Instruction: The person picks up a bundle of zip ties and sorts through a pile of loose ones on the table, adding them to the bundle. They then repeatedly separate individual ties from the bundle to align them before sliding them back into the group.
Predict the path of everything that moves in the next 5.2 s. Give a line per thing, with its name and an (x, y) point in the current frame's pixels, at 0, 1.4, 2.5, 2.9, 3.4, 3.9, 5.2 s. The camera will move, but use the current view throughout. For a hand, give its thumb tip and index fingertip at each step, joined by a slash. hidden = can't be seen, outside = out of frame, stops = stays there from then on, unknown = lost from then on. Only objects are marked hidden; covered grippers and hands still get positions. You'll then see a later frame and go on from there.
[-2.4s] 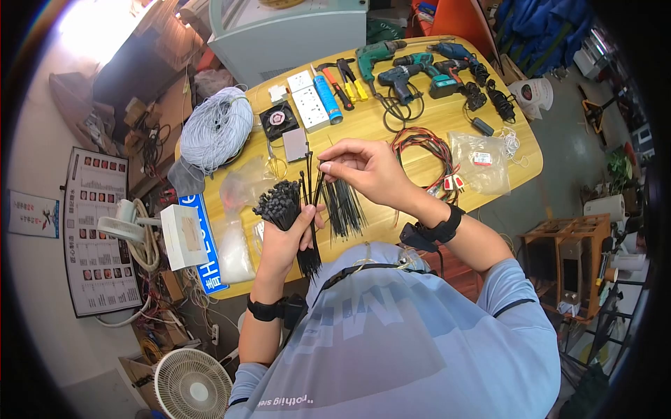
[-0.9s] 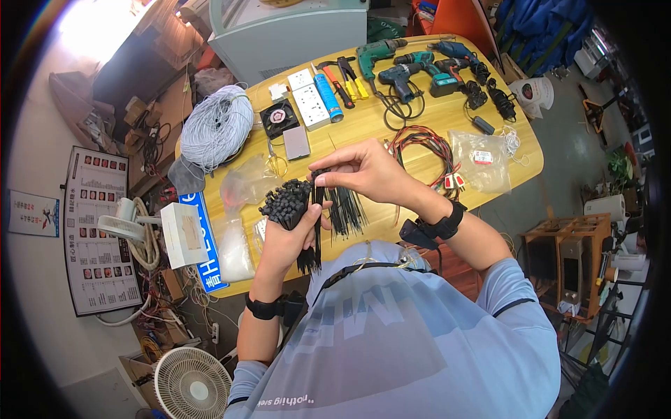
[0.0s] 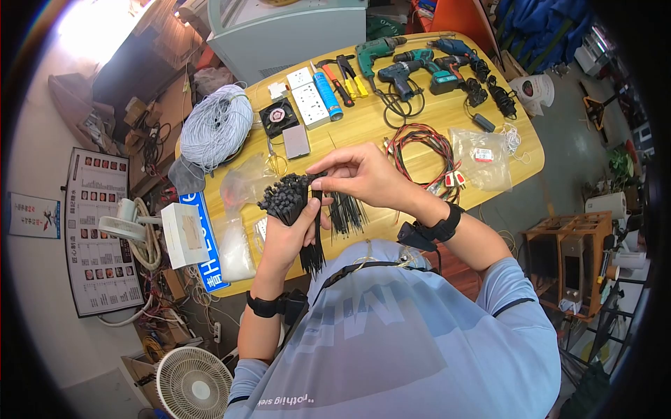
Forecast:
large bundle of black zip ties: (294, 213) (252, 239) (254, 236) (287, 226) (294, 222) (311, 219) (292, 218)
left hand: (317, 198)/(326, 201) (262, 222)/(266, 234) (268, 221)/(268, 231) (293, 221)/(291, 216) (299, 224)/(301, 213) (322, 220)/(320, 213) (296, 220)/(300, 213)
right hand: (319, 185)/(309, 175) (344, 182)/(345, 176) (351, 196)/(349, 192) (344, 198)/(344, 194) (364, 199)/(364, 194) (332, 200)/(333, 193) (311, 194)/(310, 192)

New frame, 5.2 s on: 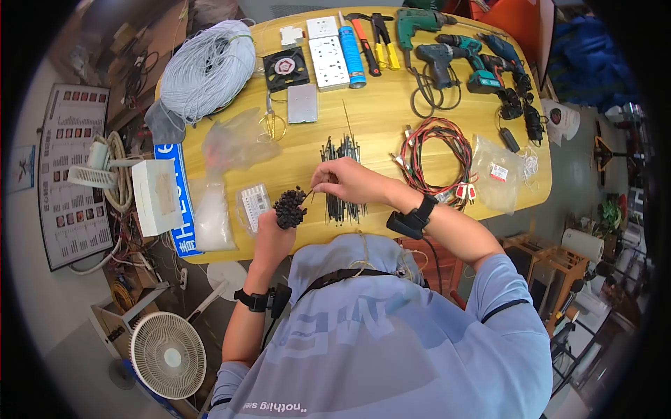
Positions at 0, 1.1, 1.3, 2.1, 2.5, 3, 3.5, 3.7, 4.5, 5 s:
large bundle of black zip ties: (288, 211) (288, 226) (288, 224) (282, 222) (284, 220) (332, 226) (301, 226) (306, 228) (308, 232) (303, 227)
small bunch of black zip ties: hidden (355, 181) (361, 178) (366, 168) (365, 171) (362, 215) (342, 225) (338, 227) (339, 235) (335, 237)
left hand: (293, 214)/(299, 206) (301, 223)/(301, 219) (304, 223)/(306, 218) (305, 219)/(307, 217) (304, 216)/(303, 208) (330, 229)/(336, 218) (329, 211)/(331, 198) (332, 213)/(333, 201) (341, 221)/(343, 217) (329, 215)/(330, 218)
right hand: (318, 190)/(317, 187) (355, 173)/(362, 179) (361, 172)/(369, 181) (361, 174)/(367, 180) (361, 181)/(365, 182) (360, 227)/(367, 219) (344, 228)/(342, 224) (341, 231)/(348, 229) (341, 234)/(342, 238) (341, 239)/(344, 230)

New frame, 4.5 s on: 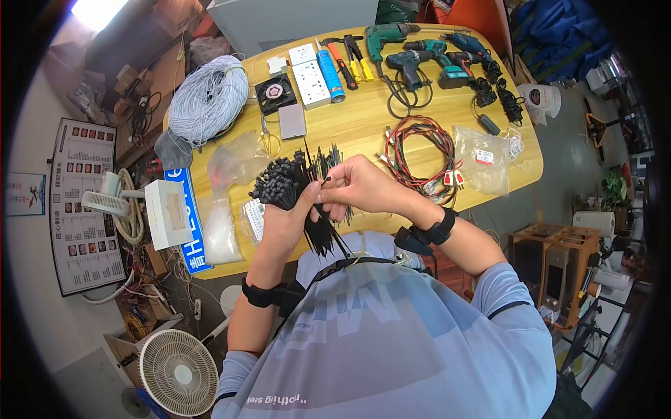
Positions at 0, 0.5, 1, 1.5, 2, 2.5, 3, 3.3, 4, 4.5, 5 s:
large bundle of black zip ties: (290, 197) (288, 197) (294, 205) (283, 204) (259, 204) (266, 203) (267, 196) (272, 202) (275, 210) (254, 217) (267, 206)
left hand: (317, 183)/(320, 183) (309, 184)/(311, 189) (316, 194)/(322, 199) (311, 194)/(313, 199) (256, 174)/(268, 174) (258, 172)/(273, 169) (259, 165)/(272, 161) (292, 187)/(304, 193) (295, 191)/(307, 192) (239, 187)/(252, 185) (251, 176)/(267, 168)
right hand: (319, 197)/(322, 204) (317, 197)/(320, 191) (319, 176)/(321, 176) (324, 164)/(326, 175) (352, 142)/(349, 148) (338, 183)/(343, 182) (324, 234)/(327, 225) (324, 182)/(320, 171) (315, 167)/(313, 168) (370, 117)/(363, 124) (327, 197)/(325, 199)

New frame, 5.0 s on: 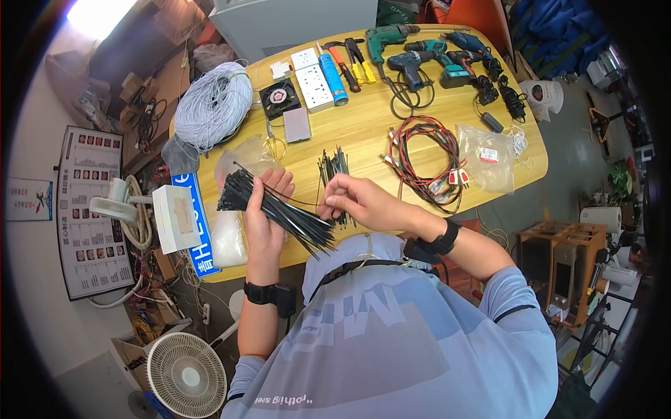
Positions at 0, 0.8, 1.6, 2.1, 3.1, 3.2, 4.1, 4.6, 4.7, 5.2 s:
large bundle of black zip ties: (273, 207) (285, 212) (253, 219) (237, 257) (212, 242) (213, 238) (211, 200) (212, 204) stops
small bunch of black zip ties: hidden hidden hidden hidden (345, 175) (344, 172) (244, 197) stops
left hand: (256, 178)/(271, 170) (309, 204)/(314, 205) (273, 202)/(271, 214) (253, 243)/(253, 255) (223, 231)/(225, 238) (223, 226)/(225, 233) (223, 184)/(225, 187) (225, 189)/(228, 189) (225, 189)/(227, 191) (217, 189)/(227, 189)
right hand: (331, 197)/(328, 199) (300, 192)/(291, 164) (341, 167)/(345, 165) (351, 186)/(359, 186) (340, 176)/(350, 173) (339, 172)/(348, 171) (245, 206)/(251, 207) (240, 209)/(245, 215) stops

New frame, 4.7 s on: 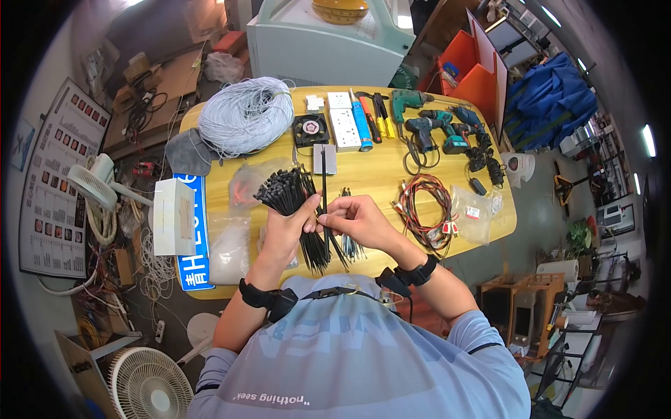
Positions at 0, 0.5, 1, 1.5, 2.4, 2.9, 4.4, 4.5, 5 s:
large bundle of black zip ties: (295, 207) (288, 211) (286, 221) (292, 224) (289, 225) (287, 222) (292, 226) stops
small bunch of black zip ties: (324, 207) (328, 205) (376, 183) (319, 239) hidden hidden hidden hidden hidden
left hand: (317, 197)/(315, 199) (306, 194)/(311, 197) (295, 200)/(301, 203) (302, 206)/(313, 206) (295, 203)/(303, 207) (303, 210)/(308, 208) (310, 220)/(315, 219) (311, 221)/(314, 222) (313, 226)/(317, 229)
right hand: (322, 219)/(322, 226) (325, 216)/(325, 226) (360, 191)/(359, 190) (322, 228)/(309, 219) (322, 224)/(318, 220) (324, 204)/(323, 204) (317, 214)/(318, 204) stops

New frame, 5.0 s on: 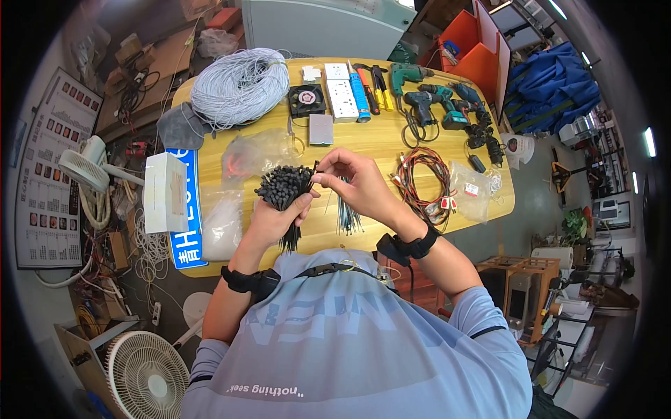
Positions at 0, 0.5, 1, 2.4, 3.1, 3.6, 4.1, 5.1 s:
large bundle of black zip ties: (287, 197) (287, 194) (285, 190) (271, 235) (297, 210) (320, 203) (288, 221) (257, 240)
small bunch of black zip ties: hidden hidden hidden (349, 195) (359, 185) (369, 194) (376, 207) (391, 206)
left hand: (309, 193)/(313, 197) (316, 201)/(311, 193) (313, 189)/(312, 177) (287, 234)/(281, 230) (319, 206)/(314, 208) (339, 192)/(334, 199) (307, 211)/(301, 215) (275, 227)/(271, 231)
right hand: (315, 180)/(318, 172) (309, 190)/(307, 175) (279, 198)/(269, 168) (349, 194)/(355, 195) (357, 185)/(362, 187) (366, 191)/(368, 196) (372, 206)/(374, 210) (389, 207)/(391, 209)

